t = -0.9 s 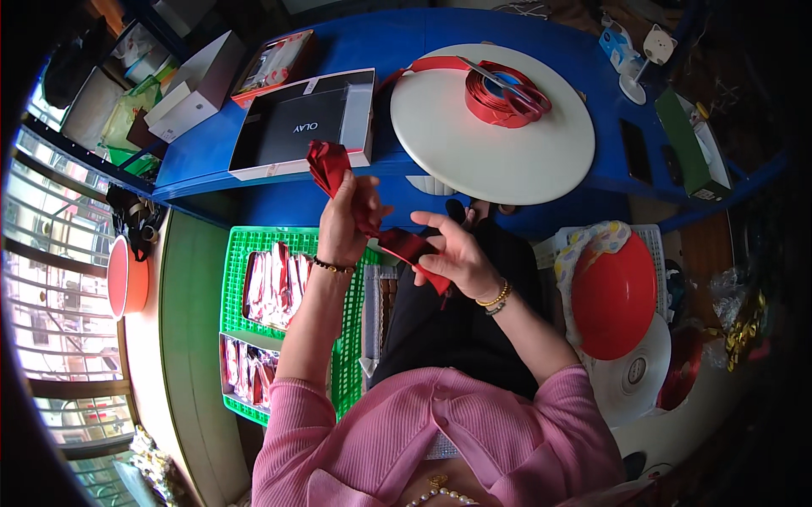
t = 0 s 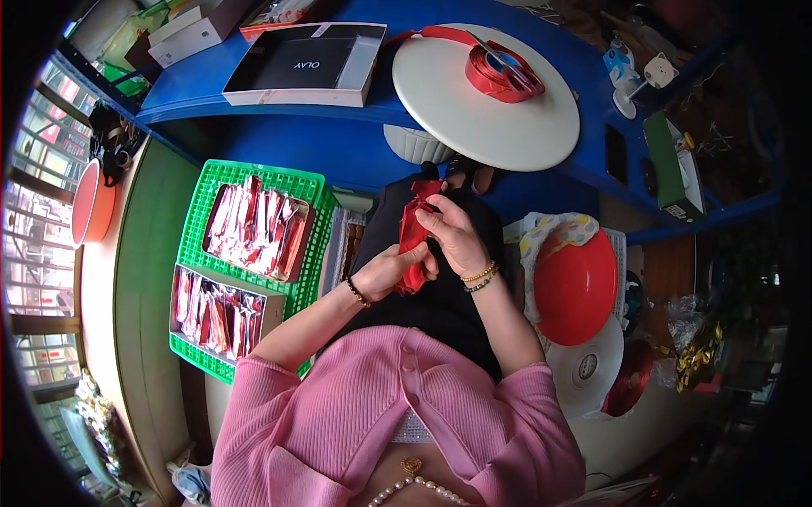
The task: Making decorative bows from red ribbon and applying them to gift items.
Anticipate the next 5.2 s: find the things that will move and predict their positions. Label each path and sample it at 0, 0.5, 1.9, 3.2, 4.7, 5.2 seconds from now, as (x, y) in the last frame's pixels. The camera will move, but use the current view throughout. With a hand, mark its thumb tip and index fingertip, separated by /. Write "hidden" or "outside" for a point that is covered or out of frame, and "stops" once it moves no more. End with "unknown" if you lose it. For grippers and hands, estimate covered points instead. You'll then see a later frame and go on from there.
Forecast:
folded red ribbon bundle: (414, 236) (411, 261) (396, 285) (394, 273) (397, 257) (406, 270)
left hand: (421, 241)/(431, 265) (420, 261)/(429, 259) (408, 269)/(418, 273) (409, 259)/(417, 257) (408, 247)/(421, 246) (410, 257)/(417, 250)
right hand: (422, 212)/(415, 197) (417, 239)/(414, 234) (410, 261)/(395, 248) (416, 241)/(419, 236) (413, 239)/(419, 219) (422, 244)/(416, 238)

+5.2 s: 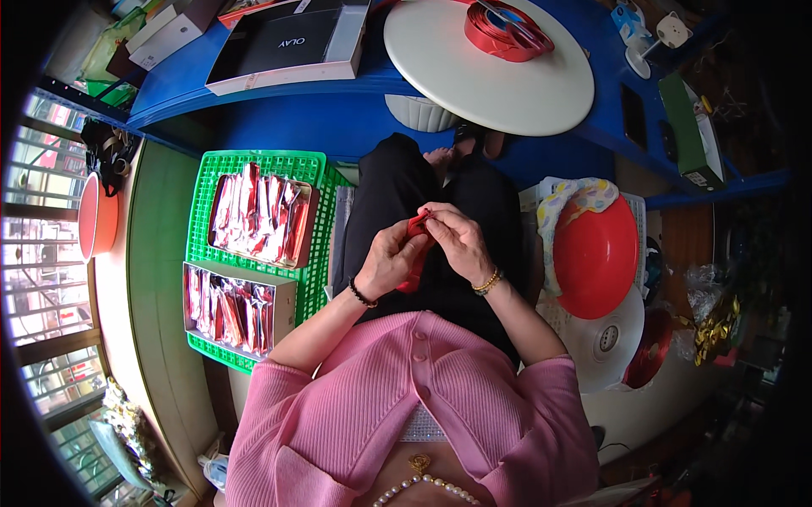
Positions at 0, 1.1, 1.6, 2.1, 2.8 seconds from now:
folded red ribbon bundle: (415, 250) (411, 273) (405, 237) (392, 212) (403, 194)
left hand: (419, 236)/(426, 227) (424, 250)/(434, 252) (405, 210)/(418, 205) (385, 183)/(396, 180) (399, 177)/(411, 159)
right hand: (431, 221)/(424, 215) (430, 242)/(412, 231) (416, 241)/(428, 198) (409, 240)/(402, 246) (413, 208)/(410, 209)

